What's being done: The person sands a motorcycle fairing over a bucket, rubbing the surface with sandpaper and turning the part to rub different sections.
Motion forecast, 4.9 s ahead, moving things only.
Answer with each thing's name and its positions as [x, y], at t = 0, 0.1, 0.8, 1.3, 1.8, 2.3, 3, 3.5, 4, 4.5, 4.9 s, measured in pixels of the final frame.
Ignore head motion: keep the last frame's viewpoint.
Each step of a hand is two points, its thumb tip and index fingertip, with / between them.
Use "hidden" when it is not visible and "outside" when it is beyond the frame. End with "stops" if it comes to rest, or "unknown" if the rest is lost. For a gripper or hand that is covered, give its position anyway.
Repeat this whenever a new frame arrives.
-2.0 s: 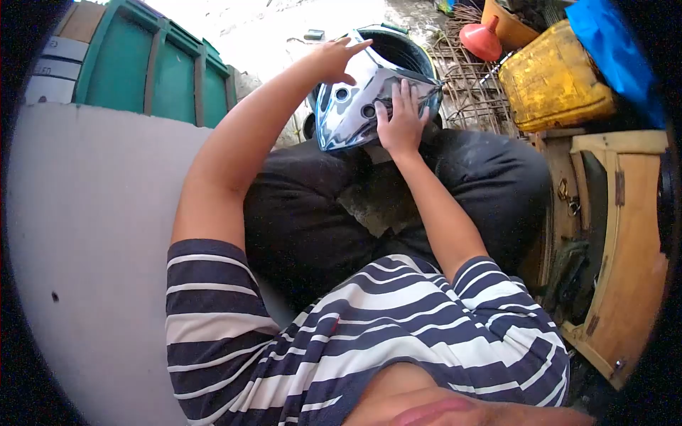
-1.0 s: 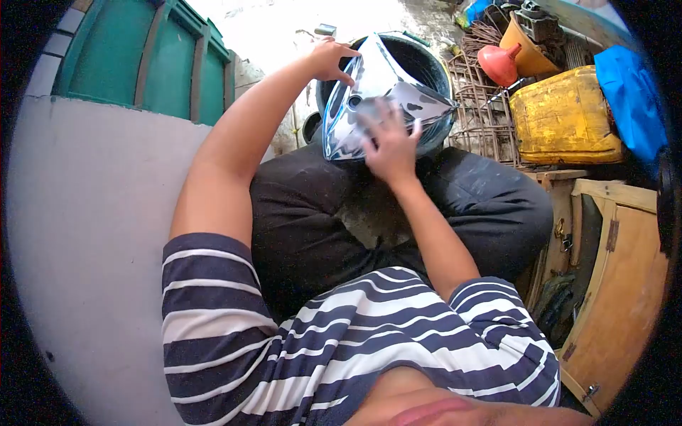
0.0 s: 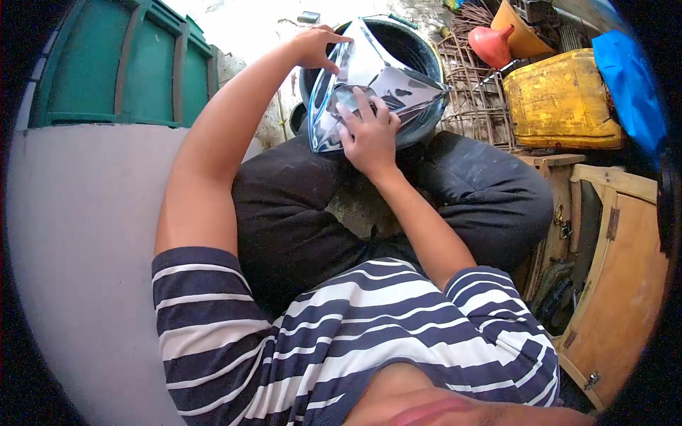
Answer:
piece of sandpaper: [347, 99] [353, 93] [354, 94] [408, 89] [395, 89] [395, 83] [397, 85] [395, 80] [395, 80] [406, 83] [395, 82]
right hand: [349, 122]/[346, 103] [353, 117]/[351, 98] [343, 127]/[356, 93] [386, 94]/[418, 77] [364, 105]/[397, 81] [365, 100]/[405, 80] [371, 100]/[407, 83] [371, 105]/[401, 80] [372, 102]/[397, 78] [378, 96]/[404, 76] [375, 102]/[394, 82]

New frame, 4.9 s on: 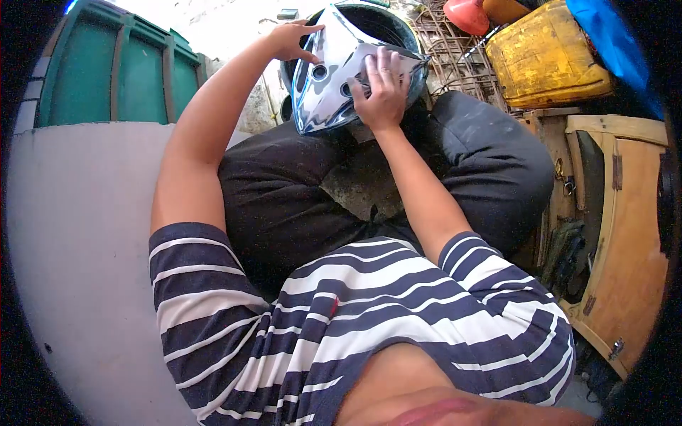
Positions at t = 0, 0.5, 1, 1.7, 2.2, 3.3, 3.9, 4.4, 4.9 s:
piece of sandpaper: [370, 58] [373, 56] [362, 60] [385, 64] [364, 64] [366, 53] [340, 71] [323, 95] [338, 65]
left hand: [315, 65]/[325, 25] [313, 63]/[322, 27] [315, 63]/[323, 28] [318, 73]/[351, 35] [329, 77]/[349, 34] [326, 67]/[348, 33] [325, 66]/[347, 34] [310, 72]/[332, 30] [309, 72]/[337, 30]
right hand: [352, 79]/[369, 58] [354, 73]/[372, 52] [346, 85]/[362, 59] [361, 70]/[394, 52] [339, 108]/[359, 62] [338, 94]/[359, 55] [330, 105]/[330, 71] [326, 136]/[315, 106] [332, 96]/[329, 67]

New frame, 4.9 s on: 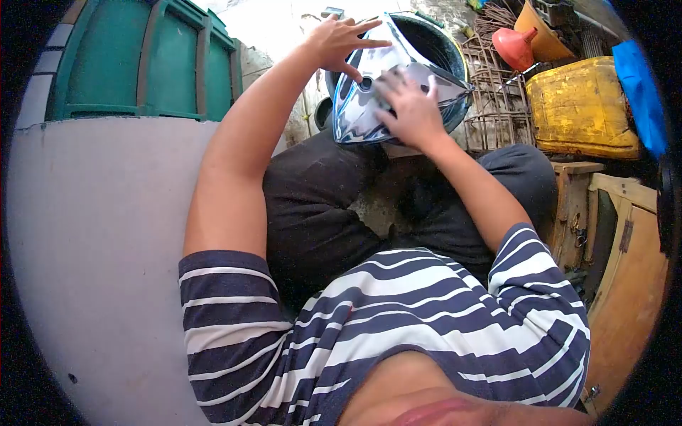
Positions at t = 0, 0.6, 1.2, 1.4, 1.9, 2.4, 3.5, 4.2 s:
piece of sandpaper: [388, 82] [370, 95] [378, 87] [404, 69] [393, 78] [380, 85] [377, 85] [382, 82]
right hand: [377, 113]/[378, 83] [372, 126]/[363, 106] [375, 115]/[372, 95] [391, 91]/[391, 72] [376, 110]/[378, 82] [374, 116]/[379, 85] [379, 117]/[371, 89] [386, 116]/[375, 88]

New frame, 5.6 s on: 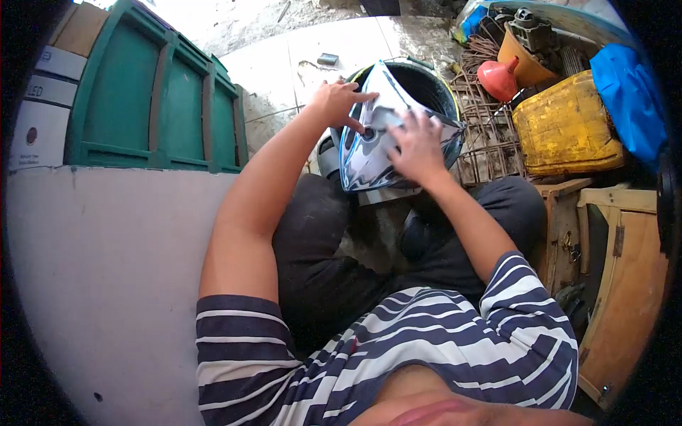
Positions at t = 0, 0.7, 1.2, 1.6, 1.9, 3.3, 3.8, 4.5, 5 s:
piece of sandpaper: [405, 119] [399, 118] [366, 151] [371, 146] [368, 153] [377, 137] [406, 119] [395, 121] [376, 139]
left hand: [358, 134]/[377, 95] [351, 146]/[376, 92] [348, 140]/[376, 90] [350, 139]/[378, 90] stops
right hand: [387, 145]/[388, 123] [382, 146]/[390, 112] [361, 186]/[359, 152] [365, 176]/[366, 145] [364, 185]/[359, 159] [374, 162]/[374, 137] [403, 137]/[395, 117] [391, 146]/[387, 119] [378, 164]/[372, 135]

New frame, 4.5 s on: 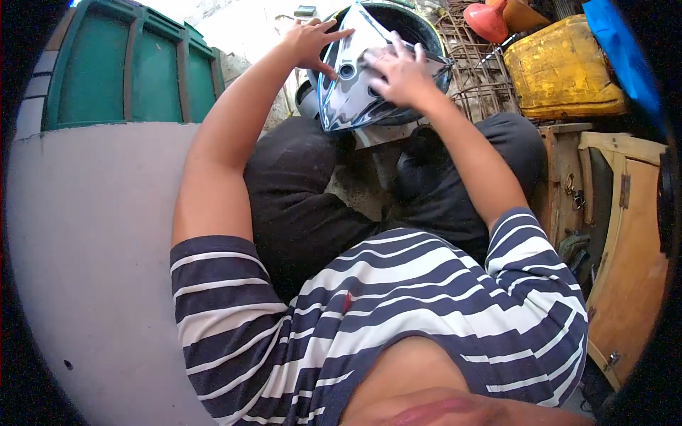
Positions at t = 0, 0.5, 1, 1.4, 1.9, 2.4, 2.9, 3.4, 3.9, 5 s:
piece of sandpaper: [374, 56] [354, 74] [373, 58] [351, 81] [371, 61] [364, 70] [371, 72] [377, 71] [383, 54] [377, 56]
right hand: [371, 81]/[366, 55] [359, 100]/[350, 72] [364, 77]/[365, 54] [347, 108]/[341, 83] [359, 84]/[360, 63] [364, 78]/[364, 58] [366, 83]/[358, 76] [372, 80]/[367, 76] [380, 64]/[374, 59] [374, 71]/[369, 64]

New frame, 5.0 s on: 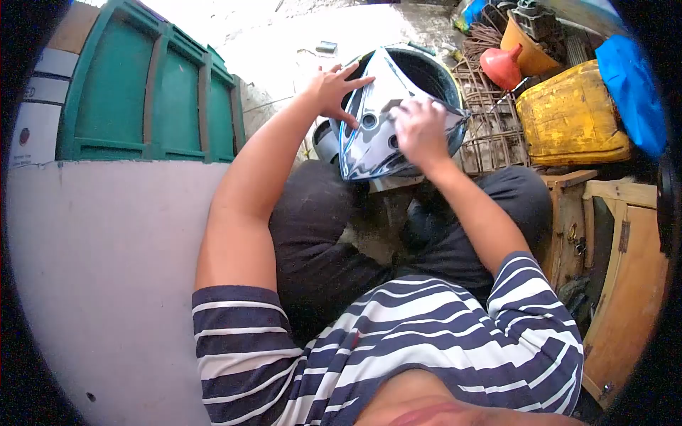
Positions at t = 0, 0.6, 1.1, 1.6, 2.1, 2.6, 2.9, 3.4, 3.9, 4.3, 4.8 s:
piece of sandpaper: [399, 109] [395, 104] [378, 123] [396, 103] [373, 127] [397, 100] [395, 105] [381, 122] [399, 105] [385, 121] [396, 108]
right hand: [395, 124]/[391, 116] [393, 121]/[391, 113] [383, 135]/[381, 126] [396, 119]/[394, 108] [381, 144]/[373, 131] [390, 122]/[391, 107] [388, 131]/[388, 115] [381, 140]/[380, 130] [391, 125]/[389, 112] [380, 142]/[379, 128] [395, 123]/[392, 115]

